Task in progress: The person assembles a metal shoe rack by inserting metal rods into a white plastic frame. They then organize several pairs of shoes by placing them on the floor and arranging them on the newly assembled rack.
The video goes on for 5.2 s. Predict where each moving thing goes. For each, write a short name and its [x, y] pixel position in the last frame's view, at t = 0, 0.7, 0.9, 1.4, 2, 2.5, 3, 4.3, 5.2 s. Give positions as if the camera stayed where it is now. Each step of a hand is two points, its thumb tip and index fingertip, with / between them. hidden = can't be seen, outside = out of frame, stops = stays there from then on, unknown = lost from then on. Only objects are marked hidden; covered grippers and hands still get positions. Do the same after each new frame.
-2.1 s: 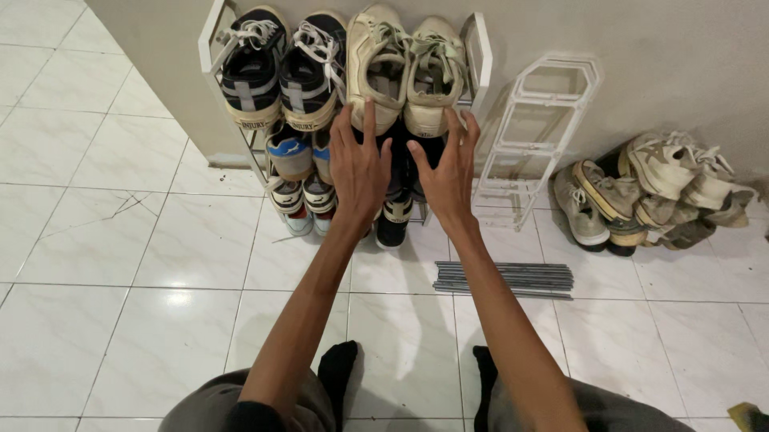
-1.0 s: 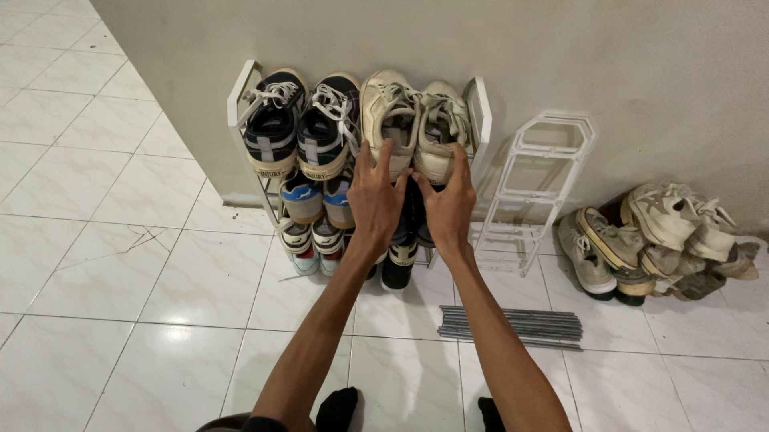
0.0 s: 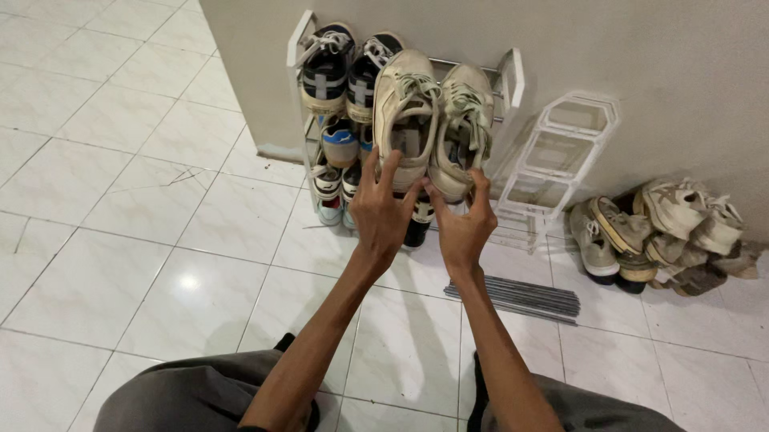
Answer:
cream sneaker (left shoe): [405, 118] [238, 117] [189, 125] [208, 164] [243, 194] [257, 195] [252, 192] [257, 197] [257, 197]
cream sneaker (right shoe): [463, 130] [305, 111] [258, 115] [255, 163] [274, 190] [287, 194] stops
black sneaker with grey heel cross (left shoe): [327, 68] [327, 68] [327, 68] [327, 68] [327, 68] [327, 68] [327, 68] [327, 68] [299, 85]
black sneaker with grey heel cross (right shoe): [371, 74] [371, 74] [371, 74] [371, 74] [371, 74] [371, 74] [371, 74] [371, 74] [355, 89]
left hand: [421, 180]/[394, 151] [279, 174]/[232, 153] [238, 177]/[187, 163] [235, 201]/[200, 188] [256, 220]/[239, 211] [264, 226]/[252, 216] [259, 225]/[245, 212] [319, 111]/[283, 83] [298, 120]/[282, 105]
right hand: [428, 185]/[463, 167] [291, 180]/[317, 148] [251, 185]/[275, 149] [246, 210]/[264, 189] [266, 224]/[278, 212] [282, 228]/[289, 216] [282, 224]/[285, 216] [333, 123]/[357, 84] [328, 139]/[353, 112]

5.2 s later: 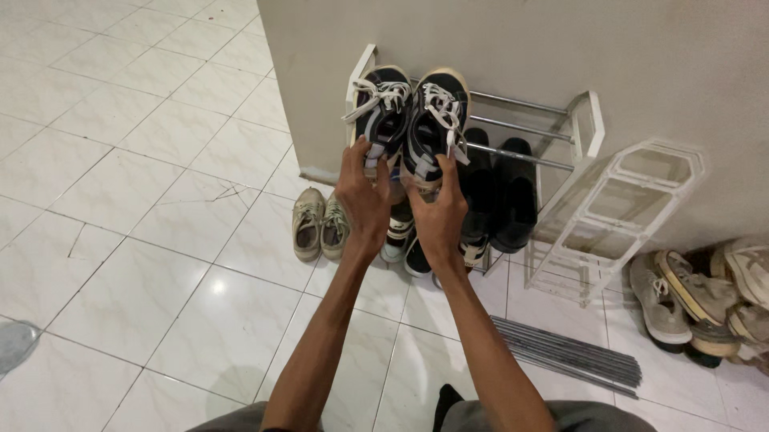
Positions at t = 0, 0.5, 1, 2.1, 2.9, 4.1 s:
black sneaker with grey heel cross (left shoe): [380, 120] [310, 143] [264, 222] [281, 263] [291, 205] [294, 210]
black sneaker with grey heel cross (right shoe): [435, 127] [375, 142] [312, 219] [315, 258] [323, 206] [324, 209]
left hand: [382, 161]/[368, 145] [321, 200]/[305, 190] [278, 268]/[267, 266] [285, 304]/[275, 295] [297, 236]/[287, 227] [352, 200]/[343, 188]
right hand: [408, 182]/[440, 156] [353, 212]/[384, 184] [301, 274]/[324, 242] [307, 302]/[323, 276] [317, 241]/[325, 223] [368, 213]/[376, 206]

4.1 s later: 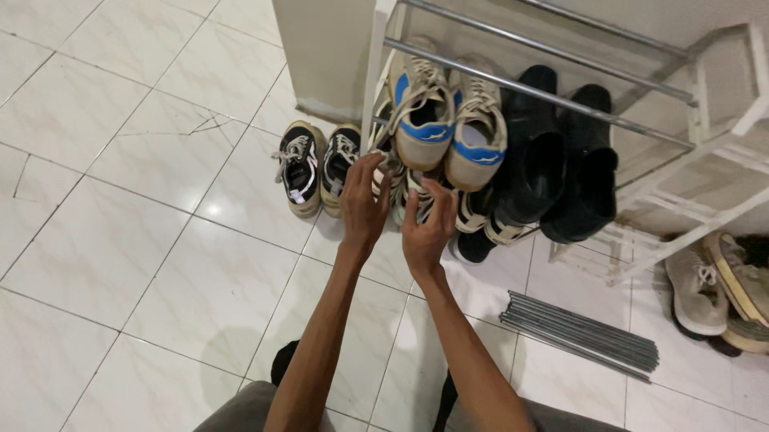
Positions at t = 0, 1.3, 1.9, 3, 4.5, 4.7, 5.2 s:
grey and blue sneaker (left shoe): [421, 106] [424, 123] [398, 168] [278, 247] [265, 264] stops
grey and blue sneaker (right shoe): [476, 124] [474, 141] [452, 191] [327, 242] [308, 258] stops
left hand: [391, 172]/[380, 155] [443, 184]/[430, 152] [415, 249]/[399, 217] [312, 302]/[288, 290] [293, 316]/[280, 294] [292, 312]/[280, 296] [305, 286]/[296, 273]
right hand: [412, 191]/[425, 182] [453, 193]/[486, 170] [428, 259]/[462, 238] [323, 311]/[337, 290] [314, 310]/[319, 296] [311, 312]/[318, 296] [321, 277]/[330, 264]

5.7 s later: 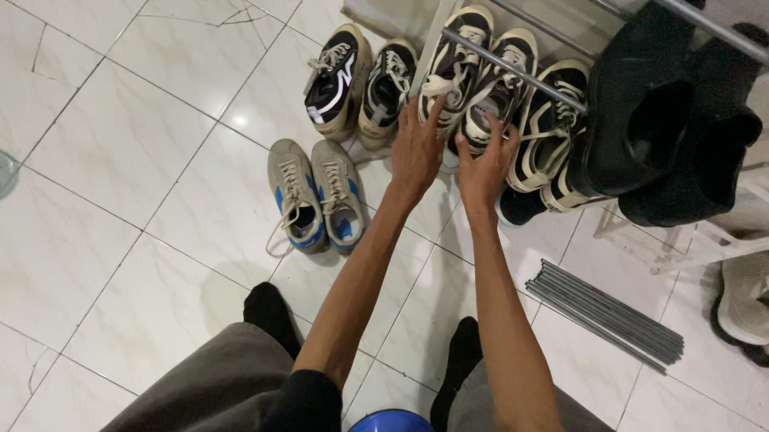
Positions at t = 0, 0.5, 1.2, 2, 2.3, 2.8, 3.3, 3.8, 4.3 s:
dark sneaker with cream trim (left shoe): [454, 66] [452, 68] [448, 112] [328, 157] [292, 190] [301, 184] [294, 193] stops
dark sneaker with cream trim (right shoe): [499, 90] [497, 89] [490, 139] [380, 168] [339, 191] stops
left hand: [441, 138]/[440, 93] [442, 132]/[440, 102] [437, 185]/[439, 163] [344, 233]/[334, 217] [311, 243]/[299, 229] [315, 234]/[306, 210] [337, 222]/[327, 205] [467, 210]/[468, 190] [635, 193]/[638, 146]
right hand: [459, 138]/[489, 114] [467, 143]/[486, 129] [462, 196]/[481, 188] [368, 241]/[382, 222] [340, 247]/[347, 231] [342, 234]/[351, 214] [397, 202]/[410, 195] [494, 201]/[502, 199] [652, 195]/[721, 199]

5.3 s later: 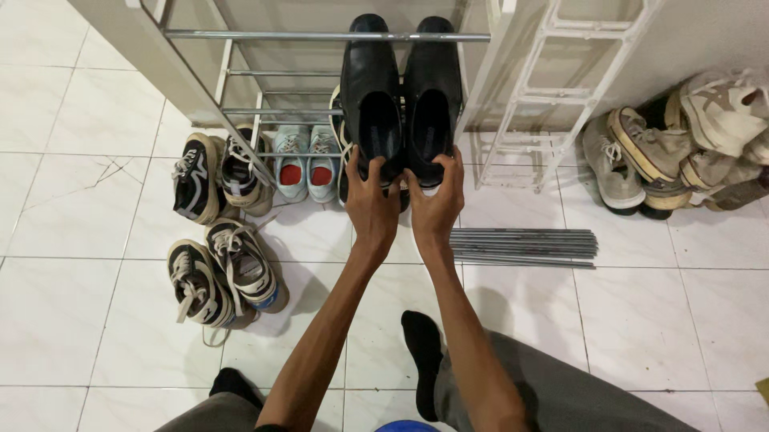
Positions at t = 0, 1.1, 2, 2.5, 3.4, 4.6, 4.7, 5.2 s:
black leather slip-on shoe (left shoe): [371, 98] [187, 225] [160, 265] [160, 265] [165, 276] stops
black leather slip-on shoe (right shoe): [431, 101] [245, 207] [193, 233] [195, 233] [200, 243] stops
black sneaker with cream side stripe (left shoe): [348, 134] [348, 134] [348, 134] [348, 134] [348, 134] [346, 138] [345, 141] [310, 184]
black sneaker with cream side stripe (right shoe): [333, 178] [333, 178] [333, 178] [333, 178] [333, 178] [381, 133] [381, 137] [342, 187]
left hand: [399, 177]/[382, 158] [239, 292]/[200, 287] [196, 292]/[165, 279] [194, 292]/[154, 273] [300, 209]/[282, 189] [364, 188]/[356, 176] [360, 194]/[353, 181] [330, 244]/[316, 232]
right hand: [408, 171]/[434, 158] [244, 286]/[264, 262] [197, 287]/[210, 260] [199, 286]/[217, 241] [329, 190]/[345, 178] [377, 184]/[387, 178] [376, 190]/[385, 186] [340, 242]/[351, 238]

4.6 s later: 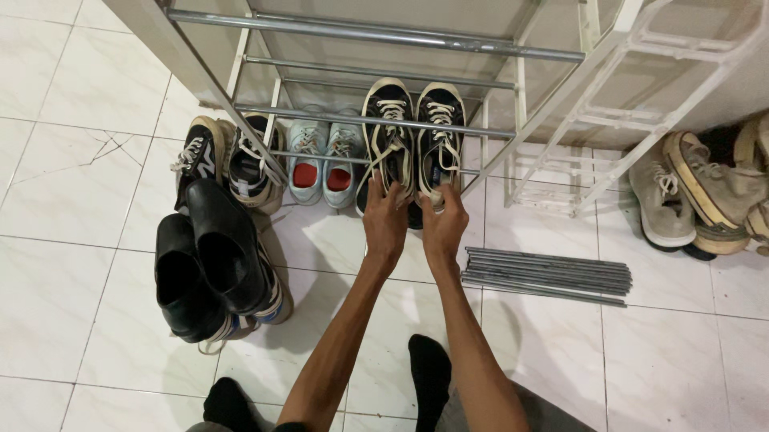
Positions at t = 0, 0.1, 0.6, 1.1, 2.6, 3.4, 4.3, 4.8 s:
black sneaker with cream side stripe (left shoe): [388, 138] [387, 141] [348, 185] [306, 252] [296, 265] stops
black sneaker with cream side stripe (right shoe): [440, 142] [439, 145] [404, 183] [361, 241] [342, 255] stops
all-black trainer with white sole (left shoe): [370, 183] [370, 183] [370, 183] [370, 183] [370, 183] [370, 183] [379, 165] [385, 226]
all-black trainer with white sole (right shoe): [424, 169] [424, 169] [424, 169] [424, 169] [424, 169] [424, 169] [421, 173] [428, 226]
left hand: [407, 198]/[400, 184] [402, 204]/[397, 189] [367, 259]/[354, 244] [333, 324]/[322, 314] [325, 298]/[320, 291] [370, 227]/[361, 203] [382, 214]/[378, 199] [399, 271]/[391, 262]
right hand: [422, 195]/[435, 189] [420, 202]/[431, 198] [382, 261]/[394, 257] [344, 324]/[360, 312] [339, 299]/[348, 292] [394, 223]/[417, 202] [402, 220]/[413, 215] [413, 277]/[425, 268]

